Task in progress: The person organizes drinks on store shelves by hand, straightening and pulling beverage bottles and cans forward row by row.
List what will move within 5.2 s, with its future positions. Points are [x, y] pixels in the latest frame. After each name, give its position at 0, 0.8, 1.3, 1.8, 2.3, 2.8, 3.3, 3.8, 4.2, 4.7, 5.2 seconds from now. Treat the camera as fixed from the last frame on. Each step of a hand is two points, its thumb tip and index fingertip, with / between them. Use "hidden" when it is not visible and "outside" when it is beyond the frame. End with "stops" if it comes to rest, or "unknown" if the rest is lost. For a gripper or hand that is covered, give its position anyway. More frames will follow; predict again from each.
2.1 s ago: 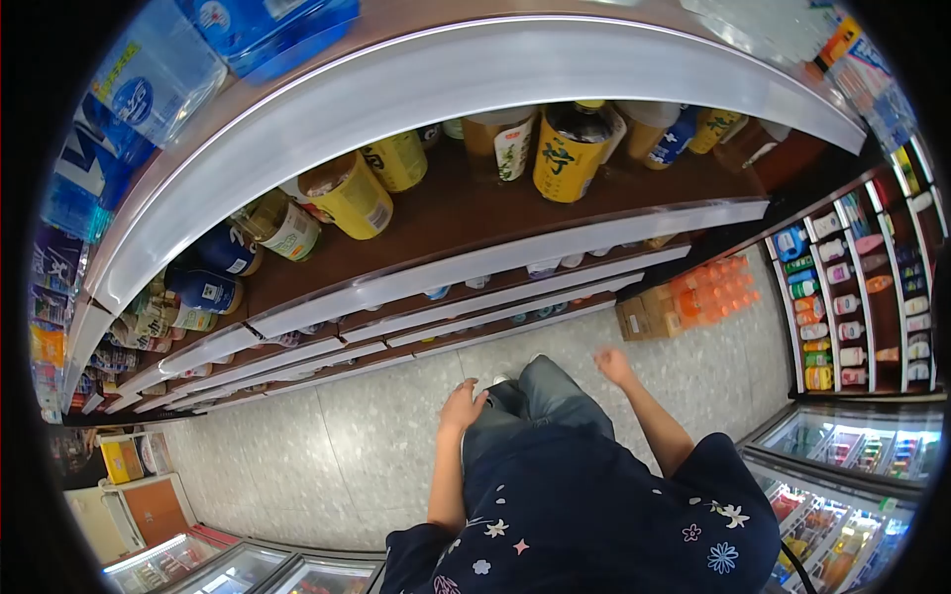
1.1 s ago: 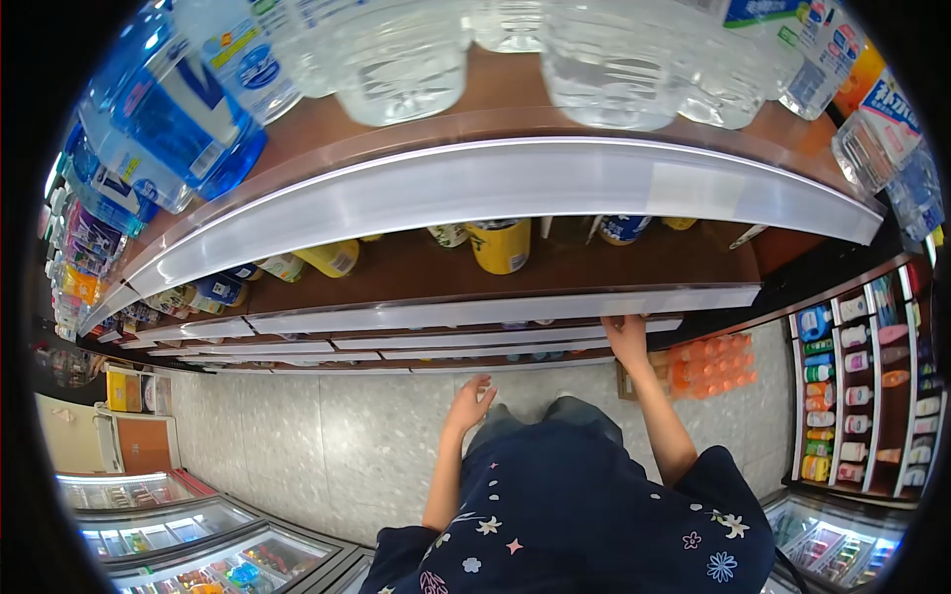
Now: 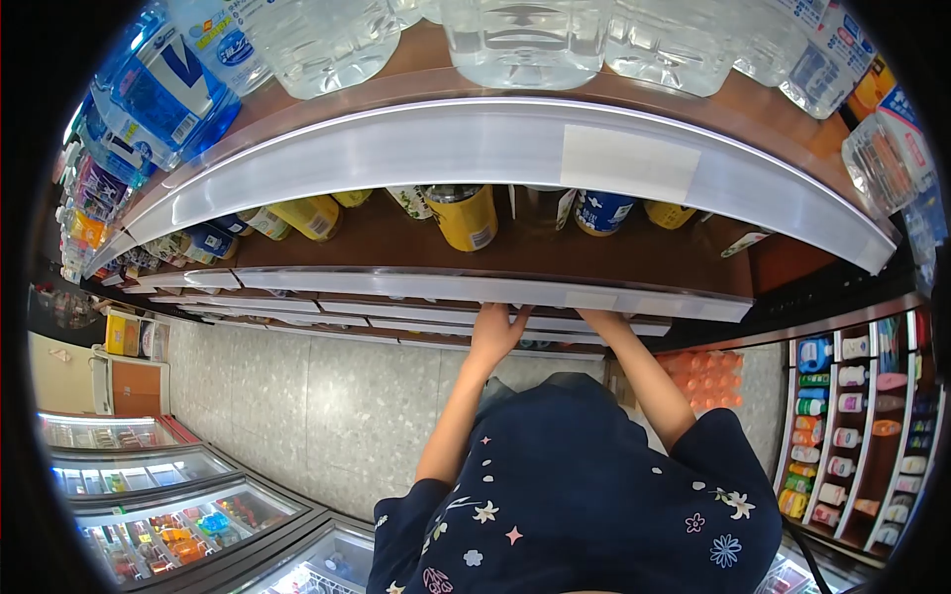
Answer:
purple-label bottle with black cap: hidden [576, 317] [562, 350] [529, 316] [516, 302] stops
amber tea bottle with white cap: hidden hidden hidden hidden hidden hidden [631, 312] [631, 312] [632, 314] [643, 316] [596, 336]
left hand: [523, 309]/[517, 294] [546, 298]/[542, 279] [581, 293]/[573, 278] [505, 313]/[499, 299] [487, 324]/[483, 311] [520, 321]/[520, 309] [559, 315]/[552, 293] [576, 298]/[572, 276] [584, 302]/[577, 284] [595, 293]/[596, 280] [566, 301]/[563, 297]
right hand: [570, 279]/[575, 263] [567, 325]/[589, 305] [555, 357]/[575, 336] [524, 315]/[544, 294] [525, 278]/[534, 262] [607, 292]/[616, 276] [645, 298]/[665, 277] [645, 286]/[654, 273] [643, 293]/[656, 279] [647, 312]/[666, 300] [588, 348]/[607, 324]

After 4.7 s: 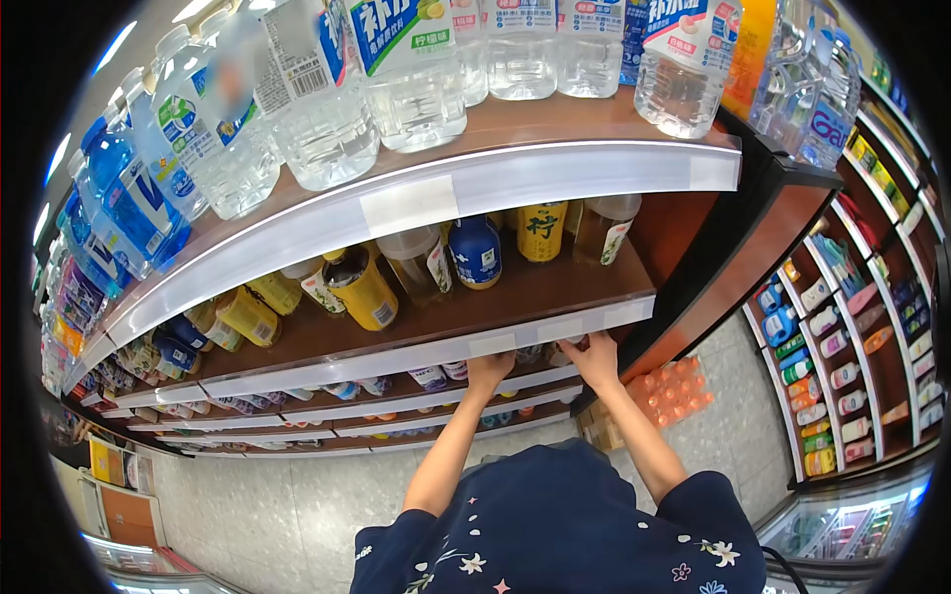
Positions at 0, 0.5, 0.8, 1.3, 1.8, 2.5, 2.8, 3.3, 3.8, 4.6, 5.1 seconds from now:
amber tea bottle with white cap: [566, 350] [520, 379] [482, 375] [477, 380] [483, 376] [471, 387] [463, 374] [473, 379] [471, 375] [468, 382] [488, 364]
pink drink bottle with dark cap: [466, 368] [466, 368] [466, 368] [466, 368] [466, 368] [466, 368] hidden hidden hidden [518, 365] [588, 344]
left hand: [511, 343]/[509, 332] [487, 359]/[485, 356] [454, 372]/[454, 368] [467, 395]/[458, 375] [479, 397]/[464, 362] [459, 419]/[458, 405] [448, 419]/[447, 406] [482, 394]/[457, 362] [486, 380]/[456, 358] [488, 396]/[454, 379] [505, 363]/[482, 351]
right hand: [562, 343]/[578, 326] [508, 388]/[521, 362] [469, 379]/[482, 354] [460, 360]/[469, 341] [463, 377]/[482, 355] [463, 393]/[482, 370] [453, 377]/[470, 356] [463, 362]/[481, 350] [467, 359]/[481, 338] [526, 376]/[533, 351] [587, 340]/[600, 326]

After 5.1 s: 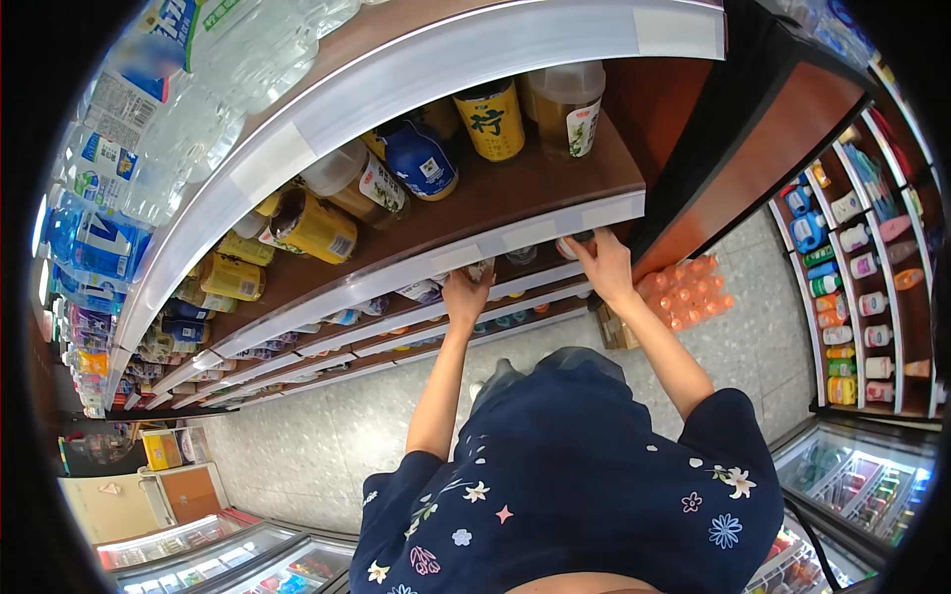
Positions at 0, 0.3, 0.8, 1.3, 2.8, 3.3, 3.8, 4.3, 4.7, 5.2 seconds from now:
pink drink bottle with dark cap: [574, 247] [557, 246] hidden hidden [497, 260] [497, 260] [497, 260] [497, 260] hidden hidden
clear bottle with white and green cap: [522, 254] [522, 254] [524, 259] [527, 264] [562, 242] [541, 245] [541, 245] [541, 245] hidden hidden
left hand: [490, 270]/[466, 260] [487, 258]/[478, 247] [479, 273]/[453, 256] [508, 269]/[501, 258] [480, 326]/[479, 319] [378, 389]/[376, 382] outside outside outside [313, 492]/[312, 496]
right hand: [570, 243]/[586, 226] [559, 223]/[567, 211] [508, 246]/[514, 223] [529, 282]/[541, 252] [565, 215]/[567, 207] [523, 310]/[526, 303] [454, 444]/[456, 435] [459, 436]/[463, 426] [415, 424]/[418, 419] [325, 415]/[330, 410]

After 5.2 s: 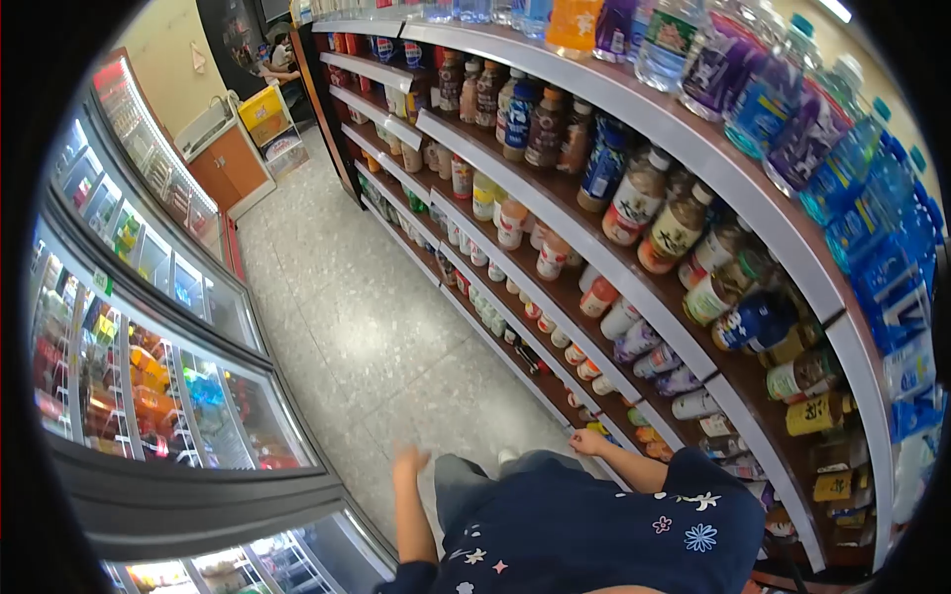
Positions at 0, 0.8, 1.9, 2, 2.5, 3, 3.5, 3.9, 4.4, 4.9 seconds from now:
blue Pepsi can: hidden [377, 45] [377, 45] [377, 45] [377, 45] [377, 45] [376, 45] [359, 47] [365, 48] [355, 48]
left hand: [432, 453]/[411, 443] [350, 380]/[343, 387] [322, 255]/[321, 258] [318, 246]/[317, 249] [311, 185]/[313, 187] [320, 86]/[323, 85] [339, 47]/[341, 40] [352, 44]/[353, 37] [358, 45]/[364, 37] [365, 37]/[365, 28]
right hand: [567, 444]/[570, 443] [465, 441]/[464, 445] [361, 177]/[365, 178] [358, 166]/[362, 165] [329, 127]/[334, 126] [338, 67]/[343, 61] [367, 36]/[381, 29] [349, 42]/[365, 35] [360, 42]/[370, 37] [348, 41]/[364, 37]

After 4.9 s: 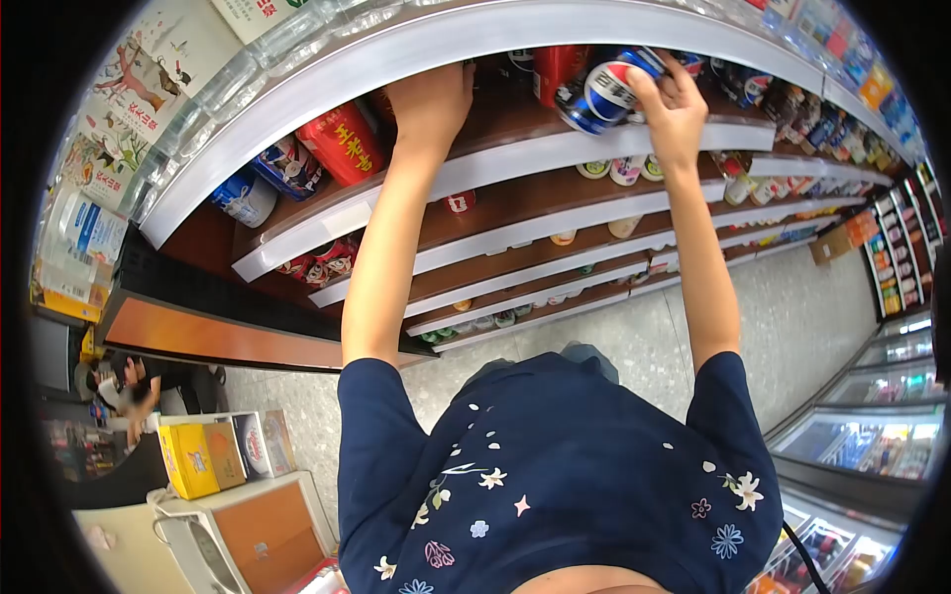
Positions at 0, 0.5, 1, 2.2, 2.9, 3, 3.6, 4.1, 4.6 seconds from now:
red Wanglaoji herbal tea can: [559, 71] [559, 71] [559, 71] [608, 79] [499, 92] [487, 93] [420, 112] [384, 113] [384, 113]
red Wanglaoji herbal tea can: [343, 144] [343, 144] [343, 144] [343, 144] [343, 144] [337, 137] [351, 140] [409, 137] [467, 90]
blue Pepsi can: [611, 91] [521, 87] [469, 69] hidden [441, 79] [441, 79] [441, 79] [441, 79] hidden
black Pepsi can: [490, 77] [440, 103] [421, 106] [521, 67] stops
left hand: [471, 61]/[453, 35] [464, 126]/[438, 114] [453, 128]/[417, 105] [552, 68]/[505, 27] [407, 129]/[396, 114] [383, 140]/[359, 130] [381, 148]/[304, 138] [439, 173]/[350, 138] [505, 108]/[424, 60]
right hand: [628, 72]/[648, 51] [505, 98]/[558, 49] [449, 63]/[471, 32] [604, 76]/[622, 54] [494, 106]/[526, 57] [475, 111]/[515, 57] [419, 126]/[451, 73] [450, 134]/[467, 99] [629, 154]/[632, 142]

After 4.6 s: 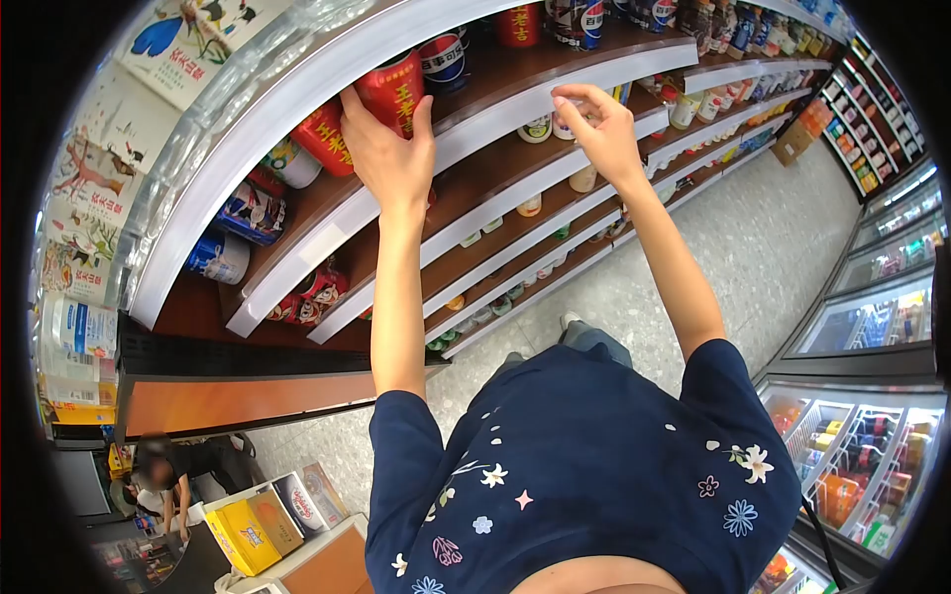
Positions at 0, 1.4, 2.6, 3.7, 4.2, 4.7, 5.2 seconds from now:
red Wanglaoji herbal tea can: [325, 138] [325, 138] [325, 138] [325, 138] [325, 142] [288, 163] hidden
black Pepsi can: [443, 61] [460, 49] hidden hidden hidden hidden hidden
black patterned Pepsi can: [576, 21] [558, 33] [509, 42] hidden hidden hidden hidden
colorful 7UP can: [293, 160] [293, 160] hidden [280, 169] [290, 257] [279, 265] [311, 173]
left hand: [431, 96]/[345, 77] [493, 56]/[440, 43] [393, 133]/[382, 124] [296, 158]/[266, 166] [329, 259]/[293, 299] [314, 267]/[272, 294] [331, 164]/[294, 165]
right hand: [558, 102]/[557, 91] [571, 39]/[561, 10] [513, 55]/[527, 2] [381, 153]/[380, 123] [338, 157]/[345, 106] [281, 189]/[304, 149] [356, 528]/[369, 531]

